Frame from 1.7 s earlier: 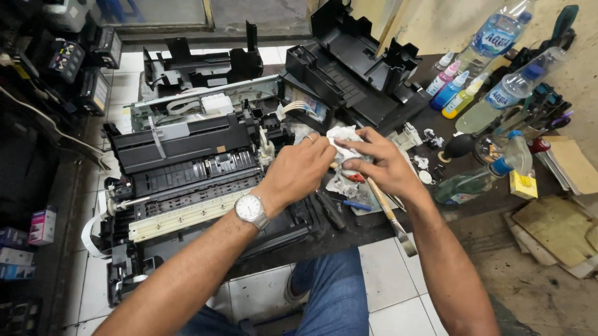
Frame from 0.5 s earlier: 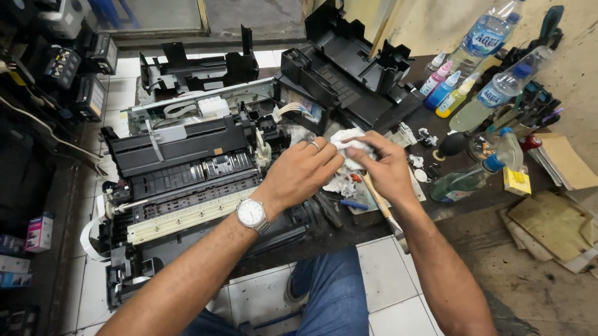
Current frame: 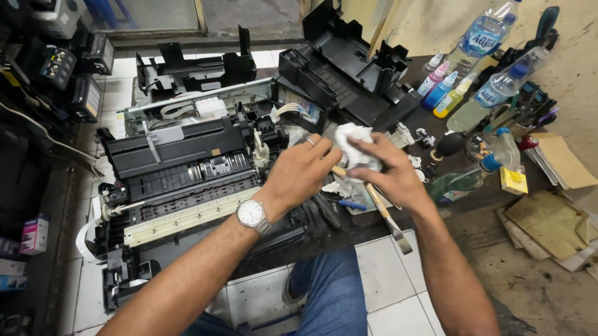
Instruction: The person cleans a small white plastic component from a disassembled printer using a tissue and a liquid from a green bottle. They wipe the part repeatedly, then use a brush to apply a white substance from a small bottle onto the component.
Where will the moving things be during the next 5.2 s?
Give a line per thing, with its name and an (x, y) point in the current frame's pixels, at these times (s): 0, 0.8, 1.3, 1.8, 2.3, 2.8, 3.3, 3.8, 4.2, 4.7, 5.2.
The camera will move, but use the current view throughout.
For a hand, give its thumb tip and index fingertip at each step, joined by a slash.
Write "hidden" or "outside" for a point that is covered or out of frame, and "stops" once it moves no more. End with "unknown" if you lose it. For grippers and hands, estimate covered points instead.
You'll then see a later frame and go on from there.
white plastic shaft with grey roller: (330, 156) (328, 154) (328, 159) (330, 158) (332, 156) (335, 154) (338, 156) (340, 157) (341, 154) (341, 148) (350, 156)
large crumpled white tissue: (354, 144) (358, 138) (349, 144) (347, 145) (343, 142) (358, 135) (332, 143) (361, 136) (349, 162) (357, 160) (352, 161)
left hand: (327, 156)/(329, 162) (330, 158)/(328, 158) (329, 160)/(329, 158) (332, 164)/(327, 160) (334, 164)/(328, 160) (330, 167)/(324, 163) (324, 171)/(324, 162) (322, 175)/(324, 164) (334, 170)/(335, 165) (333, 154)/(325, 152) (333, 162)/(330, 167)
right hand: (356, 172)/(357, 142) (354, 157)/(356, 140) (344, 174)/(345, 143) (352, 154)/(345, 141) (341, 162)/(336, 142) (357, 147)/(357, 133) (345, 161)/(334, 151) (366, 144)/(360, 130) (346, 155)/(340, 147) (372, 155)/(361, 146) (367, 156)/(349, 162)

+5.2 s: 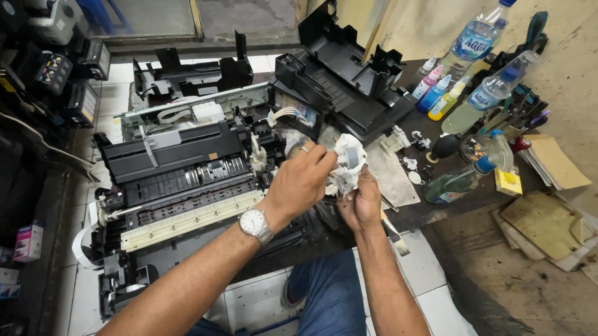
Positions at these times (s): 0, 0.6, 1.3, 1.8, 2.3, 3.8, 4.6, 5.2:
white plastic shaft with grey roller: (346, 158) (345, 158) (332, 157) (333, 163) (336, 151) (327, 152) (338, 150) (335, 148)
large crumpled white tissue: (349, 163) (367, 160) (372, 155) (358, 159) (361, 155) (346, 152) (335, 163) (334, 161)
left hand: (329, 164)/(327, 169) (321, 160)/(326, 166) (333, 163)/(328, 155) (333, 168)/(330, 162) (331, 155)/(334, 157) (323, 161)/(328, 163) (331, 159)/(338, 161) (324, 165)/(331, 160)
right hand: (363, 158)/(345, 164) (373, 170)/(373, 165) (379, 162)/(382, 158) (359, 160)/(366, 154) (370, 156)/(370, 149) (345, 150)/(349, 145) (339, 159)/(336, 152) (332, 151)/(332, 145)

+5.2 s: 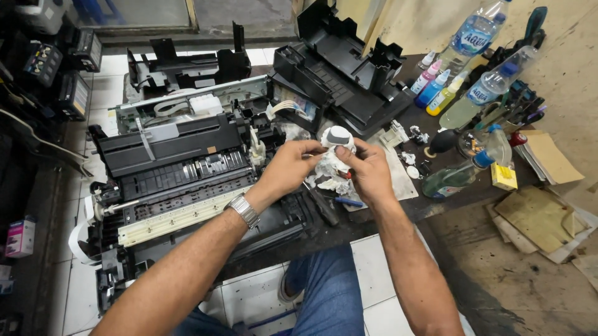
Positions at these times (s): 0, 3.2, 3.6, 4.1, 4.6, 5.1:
white plastic shaft with grey roller: (335, 141) (292, 169) (319, 151) (316, 147) (313, 148) (320, 150)
large crumpled white tissue: (335, 154) (375, 155) (375, 155) (372, 138) (336, 121) (336, 121)
left hand: (324, 158)/(331, 153) (296, 252)/(309, 240) (303, 150)/(321, 148) (323, 157)/(322, 136) (317, 159)/(317, 139) (325, 161)/(331, 139)
right hand: (332, 144)/(332, 138) (304, 198)/(317, 194) (357, 155)/(357, 145) (370, 151)/(370, 138) (380, 164)/(377, 158) (377, 181)/(376, 163)

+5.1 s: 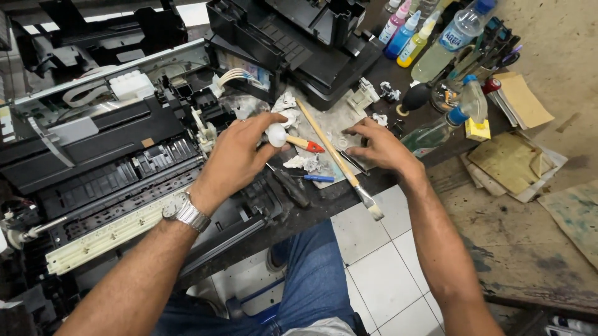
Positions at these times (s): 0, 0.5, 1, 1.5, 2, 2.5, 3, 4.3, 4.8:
long wooden-handled paintbrush: (337, 158) (337, 158) (337, 158) (337, 158) (337, 158) (337, 158) (339, 160) (455, 211) (460, 167)
small white plastic ring: (342, 143) (342, 143) (342, 143) (346, 135) (319, 127) (306, 138) (297, 132) (300, 134) (303, 138)
left hand: (284, 147)/(287, 119) (285, 146)/(289, 117) (283, 149)/(289, 122) (294, 152)/(296, 117) (296, 153)/(295, 121) (305, 141)/(303, 125) (302, 138)/(300, 117) (301, 136)/(299, 122) (303, 140)/(302, 126)
right hand: (349, 154)/(347, 134) (382, 115)/(383, 112) (346, 152)/(343, 139) (348, 145)/(347, 123) (324, 130)/(327, 122) (313, 148)/(315, 128) (344, 180)/(355, 174) (360, 167)/(374, 169) (363, 151)/(377, 150)

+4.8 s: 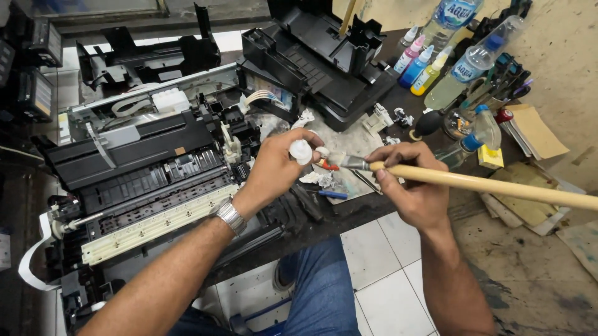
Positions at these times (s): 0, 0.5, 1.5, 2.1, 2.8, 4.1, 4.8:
white plastic shaft with grey roller: (300, 151) (302, 153) (305, 153) (298, 146) (302, 153) (292, 139) (295, 142)
long wooden-handled paintbrush: (467, 183) (471, 166) (468, 203) (445, 164) (400, 93) (473, 232) (362, 166)
small white plastic ring: (322, 152) (324, 153) (322, 151) (317, 152) (327, 157) (316, 141) (316, 148)
left hand: (323, 155)/(322, 142) (322, 155)/(322, 145) (326, 159)/(325, 147) (324, 152)/(325, 137) (327, 160)/(330, 149) (318, 143)/(316, 143) (314, 148)/(319, 143)
right hand: (377, 166)/(391, 166) (378, 156)/(390, 153) (378, 169)/(390, 167) (358, 168)/(359, 162) (333, 159)/(333, 154) (384, 172)/(384, 178) (370, 191)/(381, 189)

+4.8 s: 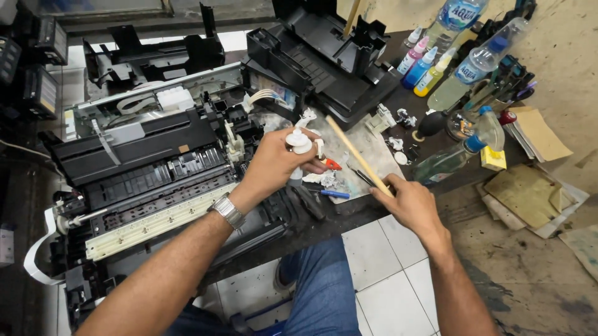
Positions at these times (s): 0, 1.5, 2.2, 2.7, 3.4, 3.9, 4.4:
small crumpled tissue scrap: (319, 178) (329, 152) (326, 155) (346, 158) (343, 166) (332, 157) (350, 157)
left hand: (318, 147)/(323, 143) (315, 148)/(319, 139) (317, 151)/(322, 145) (327, 158)/(332, 147) (316, 150)/(321, 145) (322, 156)/(327, 147) (325, 157)/(328, 146)
right hand: (373, 191)/(384, 190) (331, 157)/(334, 147) (320, 157)/(329, 149) (343, 160)/(348, 158) (338, 160)/(344, 158) (338, 155)/(340, 149) (359, 153)/(357, 147)

